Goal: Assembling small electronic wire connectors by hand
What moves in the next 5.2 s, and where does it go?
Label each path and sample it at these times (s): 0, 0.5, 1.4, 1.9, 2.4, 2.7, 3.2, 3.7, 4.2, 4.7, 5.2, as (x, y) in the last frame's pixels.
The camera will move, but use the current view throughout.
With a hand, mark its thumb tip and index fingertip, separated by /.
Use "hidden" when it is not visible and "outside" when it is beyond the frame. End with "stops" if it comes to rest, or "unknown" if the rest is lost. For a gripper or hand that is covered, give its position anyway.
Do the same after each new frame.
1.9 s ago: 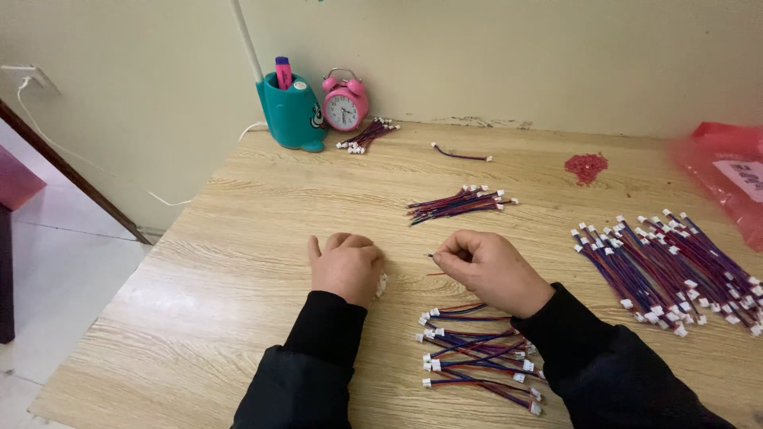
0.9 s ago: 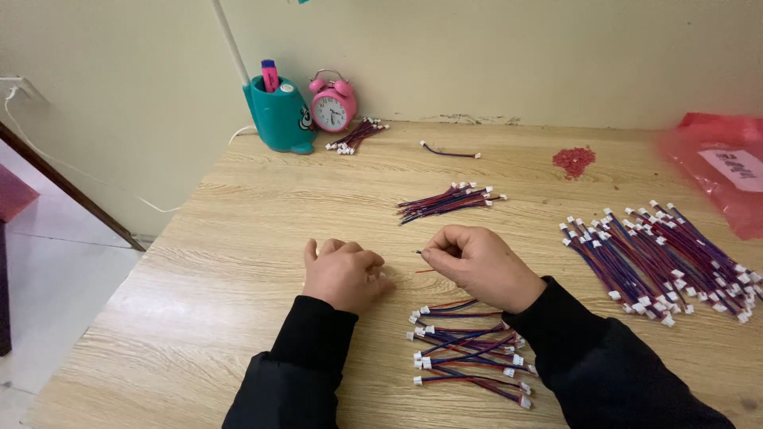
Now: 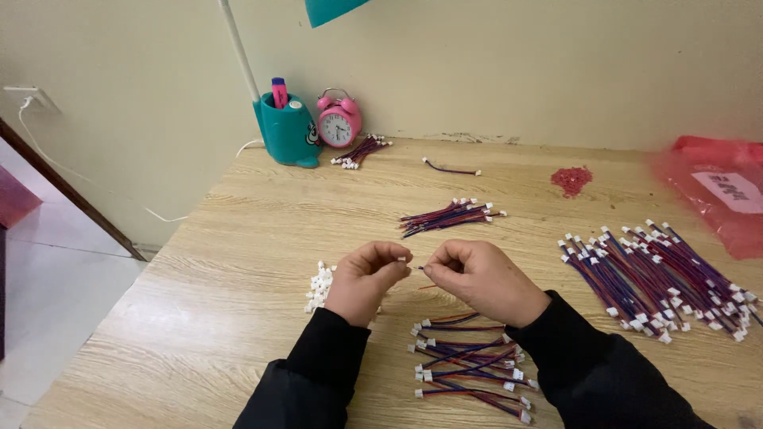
small white connector housing: (402, 259) (415, 261) (419, 264) (422, 266) (424, 270) (421, 267) (424, 265) (425, 268) (425, 267) (425, 266) (420, 263)
left hand: (407, 266)/(406, 250) (407, 262)/(411, 251) (410, 266)/(415, 257) (412, 266)/(418, 257) (414, 270)/(420, 263) (414, 268)/(418, 257) (414, 267)/(418, 259) (417, 268)/(419, 261) (419, 270)/(423, 261) (418, 268)/(421, 259) (413, 264)/(416, 256)

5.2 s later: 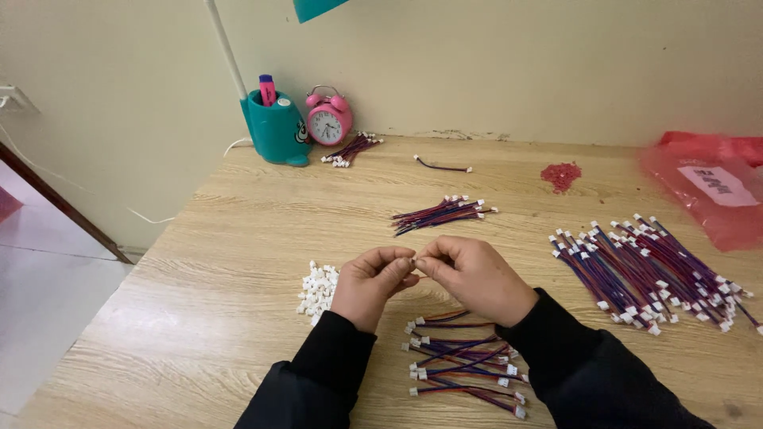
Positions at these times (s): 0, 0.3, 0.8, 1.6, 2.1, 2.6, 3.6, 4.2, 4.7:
red and blue wire pair with white plug: (423, 266) (431, 261) (426, 261) (425, 258) (425, 261) (429, 260) (455, 311) stops
small white connector housing: (412, 260) (405, 257) (407, 259) (406, 257) (407, 258) (413, 260) (413, 316) stops
red and blue wire pair with white plug: hidden hidden hidden hidden hidden hidden (450, 228) (431, 267) (419, 266)
left hand: (406, 261)/(409, 253) (399, 256)/(404, 250) (399, 259)/(404, 252) (399, 256)/(404, 251) (399, 258)/(404, 252) (409, 263)/(410, 255) (416, 263)/(421, 253) (426, 272)/(427, 274) (413, 265)/(416, 271)
right hand: (425, 262)/(420, 266) (420, 262)/(419, 264) (423, 263)/(430, 266) (422, 258)/(431, 266) (421, 259)/(430, 266) (426, 258)/(430, 259) (476, 236)/(478, 237) (455, 270)/(447, 261) (416, 267)/(422, 248)

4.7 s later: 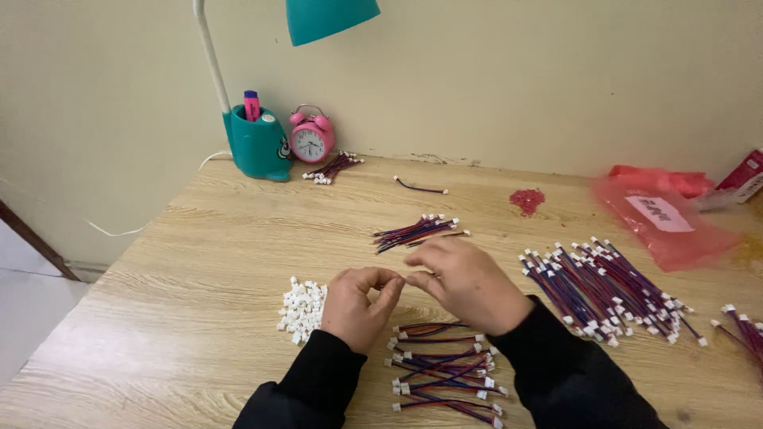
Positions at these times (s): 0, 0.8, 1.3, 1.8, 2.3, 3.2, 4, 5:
red and blue wire pair with white plug: (405, 280) (412, 265) (413, 262) (408, 271) (408, 271) (408, 273) (416, 272) (417, 283)
left hand: (399, 280)/(401, 286) (391, 268)/(392, 262) (387, 266)/(390, 266) (393, 270)/(397, 271) (392, 266)/(398, 268) (392, 268)/(397, 268) (324, 263)/(320, 255) (386, 273)/(385, 256)
right hand: (404, 281)/(408, 263) (426, 264)/(423, 268) (421, 262)/(416, 268) (409, 270)/(408, 272) (414, 273)/(414, 278) (413, 275)/(414, 280) (417, 273)/(419, 279) (418, 280)/(418, 286)

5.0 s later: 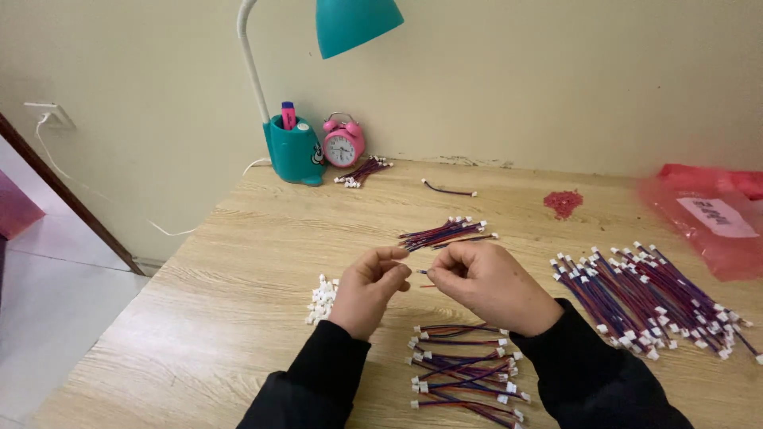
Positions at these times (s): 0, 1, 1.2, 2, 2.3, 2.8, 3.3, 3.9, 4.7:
left hand: (406, 269)/(406, 254) (401, 271)/(405, 264) (402, 270)/(410, 264) (405, 273)/(418, 269) (410, 277)/(419, 270) (407, 272)/(417, 266) stops
right hand: (433, 275)/(433, 282) (428, 276)/(433, 282) (427, 275)/(431, 282) (429, 277)/(437, 283) (431, 277)/(440, 283) (426, 275)/(434, 282) (423, 276)/(426, 280) (420, 273)/(420, 280) (418, 271)/(416, 277)

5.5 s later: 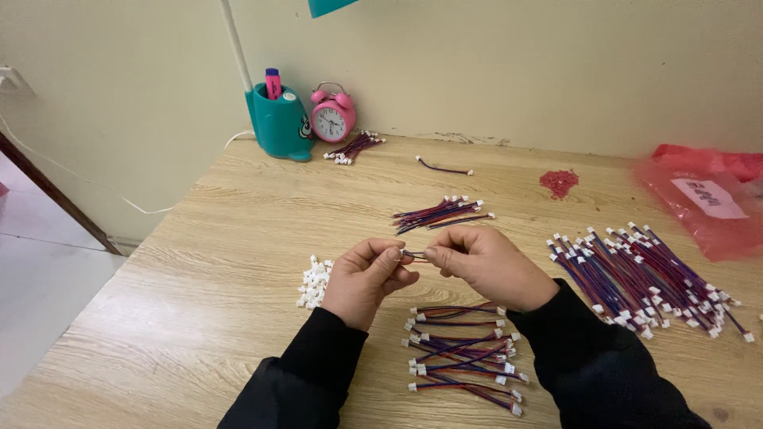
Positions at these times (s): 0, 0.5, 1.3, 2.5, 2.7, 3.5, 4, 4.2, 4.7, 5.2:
red and blue wire pair with white plug: (422, 255) (426, 255) (419, 253) (413, 244) (408, 246) (411, 248) (411, 250) (412, 252) (426, 255) (450, 305)
small white connector housing: (401, 253) (399, 249) (402, 250) (390, 241) (389, 242) (394, 247) (395, 250) (396, 251) (408, 255) hidden
left hand: (394, 249)/(401, 245) (393, 248)/(398, 243) (394, 248)/(403, 248) (382, 240)/(391, 241) (383, 240)/(390, 241) (389, 245)/(392, 238) (390, 248)/(393, 239) (391, 249)/(393, 240) (403, 256)/(407, 247) (425, 274)/(430, 277)
right hand: (426, 250)/(425, 256) (420, 259)/(421, 258) (416, 252)/(417, 260) (409, 251)/(403, 247) (405, 256)/(411, 255) (414, 251)/(416, 254) (414, 251)/(416, 255) (413, 254)/(417, 258) (421, 251)/(426, 251) (484, 211)/(484, 211)

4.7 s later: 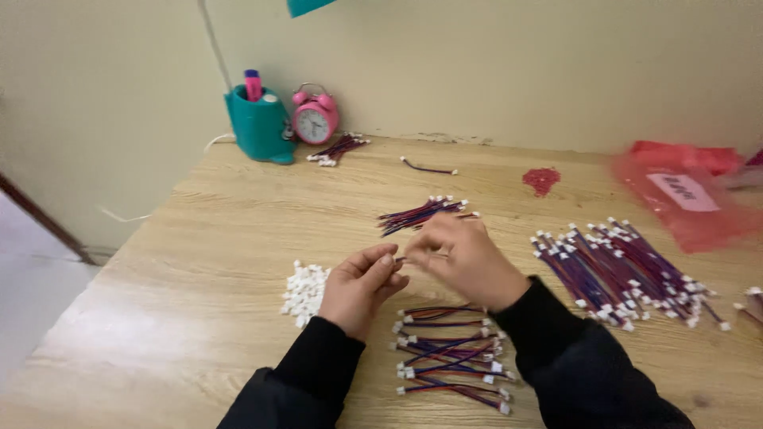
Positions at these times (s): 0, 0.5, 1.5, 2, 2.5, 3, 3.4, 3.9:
red and blue wire pair with white plug: (411, 257) (432, 308) stops
red and blue wire pair with white plug: hidden (443, 221) (420, 279) (435, 259) (408, 264) (407, 257) stops
left hand: (389, 258)/(393, 249) (411, 276)/(416, 279) (423, 280)/(425, 282) (396, 268)/(399, 269) (398, 265)/(403, 264) (395, 258)/(397, 254) (387, 251)/(391, 252) (388, 250)/(392, 253)
right hand: (406, 254)/(411, 254) (469, 210)/(469, 210) (421, 289)/(423, 275) (476, 262)/(471, 241) (409, 267)/(411, 267) (409, 258)/(411, 264) (405, 252)/(409, 265) (399, 252)/(402, 265)

